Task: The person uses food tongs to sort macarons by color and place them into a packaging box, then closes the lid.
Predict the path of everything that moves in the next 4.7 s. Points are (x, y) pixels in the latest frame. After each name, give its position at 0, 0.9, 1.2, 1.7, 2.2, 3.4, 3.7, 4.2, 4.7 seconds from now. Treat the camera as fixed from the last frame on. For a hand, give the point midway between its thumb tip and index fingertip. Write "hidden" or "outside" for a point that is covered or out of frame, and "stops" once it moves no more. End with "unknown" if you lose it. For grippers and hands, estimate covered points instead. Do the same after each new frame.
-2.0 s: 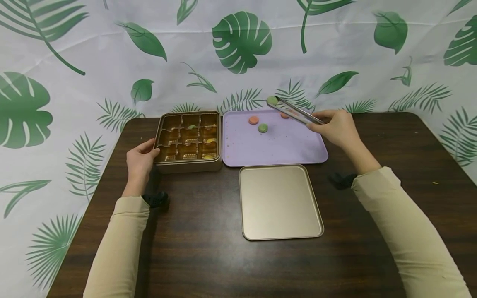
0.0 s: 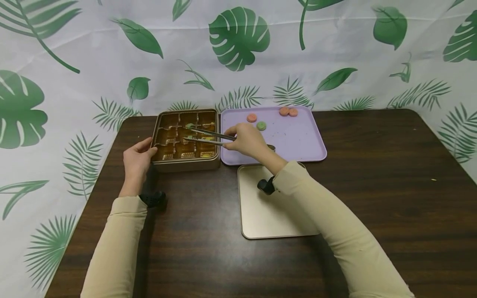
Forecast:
metal food tongs: (222, 140) (253, 132) (264, 131) (282, 133) (292, 136) (294, 138) (294, 134) (278, 129) (245, 139)
green macaron: (262, 126) (262, 126) (262, 126) (262, 126) (262, 126) (262, 126) (261, 122) (241, 113) (206, 128)
right hand: (226, 141) (255, 132) (267, 132) (284, 134) (294, 135) (297, 138) (296, 135) (280, 129) (249, 139)

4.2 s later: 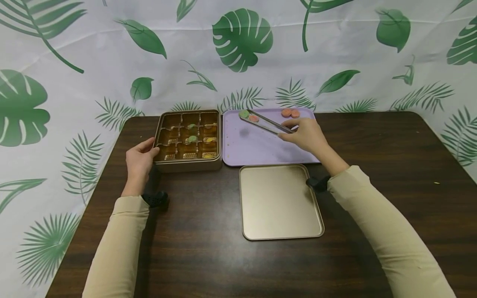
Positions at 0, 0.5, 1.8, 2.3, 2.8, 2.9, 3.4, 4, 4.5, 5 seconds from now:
metal food tongs: (280, 130) (248, 139) (230, 154) (254, 141) (294, 131) (300, 130) (318, 127) (323, 129) stops
green macaron: (244, 114) (208, 128) (187, 155) stops
right hand: (283, 130) (252, 140) (233, 155) (256, 142) (296, 131) (302, 130) (320, 127) (325, 129) stops

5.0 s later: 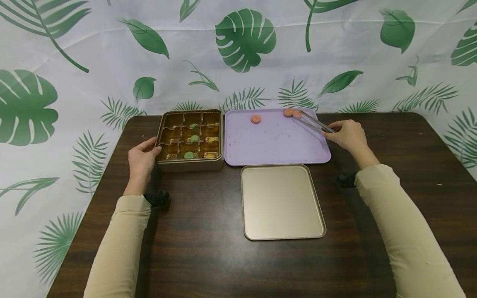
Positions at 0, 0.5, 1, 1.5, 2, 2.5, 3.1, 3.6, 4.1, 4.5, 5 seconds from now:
metal food tongs: (326, 130) (324, 133) (323, 131) (318, 125) (291, 116) (255, 114) (222, 121) (210, 128) (213, 125) (239, 118) (269, 117)
pink macaron: (297, 114) (295, 116) (291, 115) (284, 106) (254, 98) (218, 98) (187, 111) (175, 118) (178, 126) stops
right hand: (328, 132) (326, 133) (325, 131) (320, 125) (294, 117) (259, 115) (226, 122) (212, 128) (216, 124) (240, 117) (271, 118)

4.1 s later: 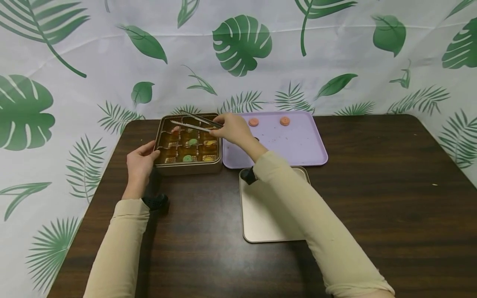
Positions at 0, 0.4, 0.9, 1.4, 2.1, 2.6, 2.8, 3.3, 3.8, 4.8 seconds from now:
metal food tongs: (211, 127) (237, 121) (267, 120) (282, 128) (283, 133) (284, 135) (284, 133) (278, 124) (257, 124) (215, 141)
pink macaron: (253, 122) (253, 122) (253, 122) (253, 122) (253, 122) (254, 122) (254, 120) (245, 108) (222, 108) (178, 133)
right hand: (214, 127) (238, 120) (269, 120) (282, 127) (284, 132) (284, 133) (284, 131) (278, 124) (259, 123) (217, 141)

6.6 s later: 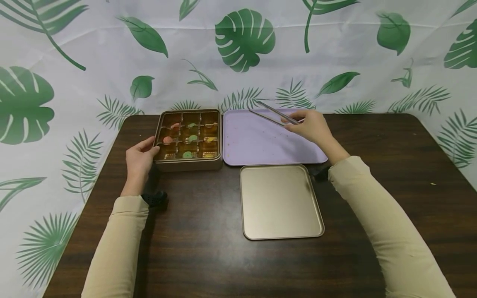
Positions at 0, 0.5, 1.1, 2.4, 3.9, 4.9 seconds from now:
metal food tongs: (287, 122) (307, 127) (313, 131) (313, 128) (230, 137) (207, 154)
pink macaron: (285, 119) (285, 119) (285, 119) (283, 110) (191, 127) (167, 149)
right hand: (289, 122) (309, 127) (315, 130) (315, 128) (234, 137) (210, 153)

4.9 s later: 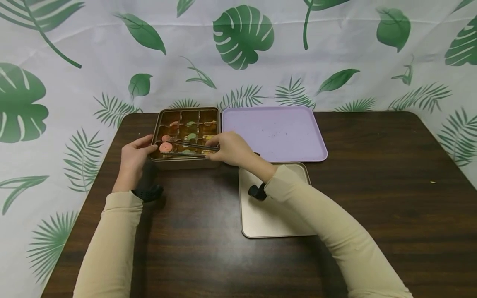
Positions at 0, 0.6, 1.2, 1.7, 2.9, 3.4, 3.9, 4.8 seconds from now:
metal food tongs: (206, 152) (210, 150) (255, 129) (310, 126) (362, 149) (362, 152) stops
left hand: (156, 139) (155, 140) (156, 142) (156, 142) (155, 141) (155, 141) (153, 140) (211, 158)
right hand: (208, 152) (211, 149) (257, 130) (310, 126) (364, 144) (364, 147) (364, 143) (315, 170)

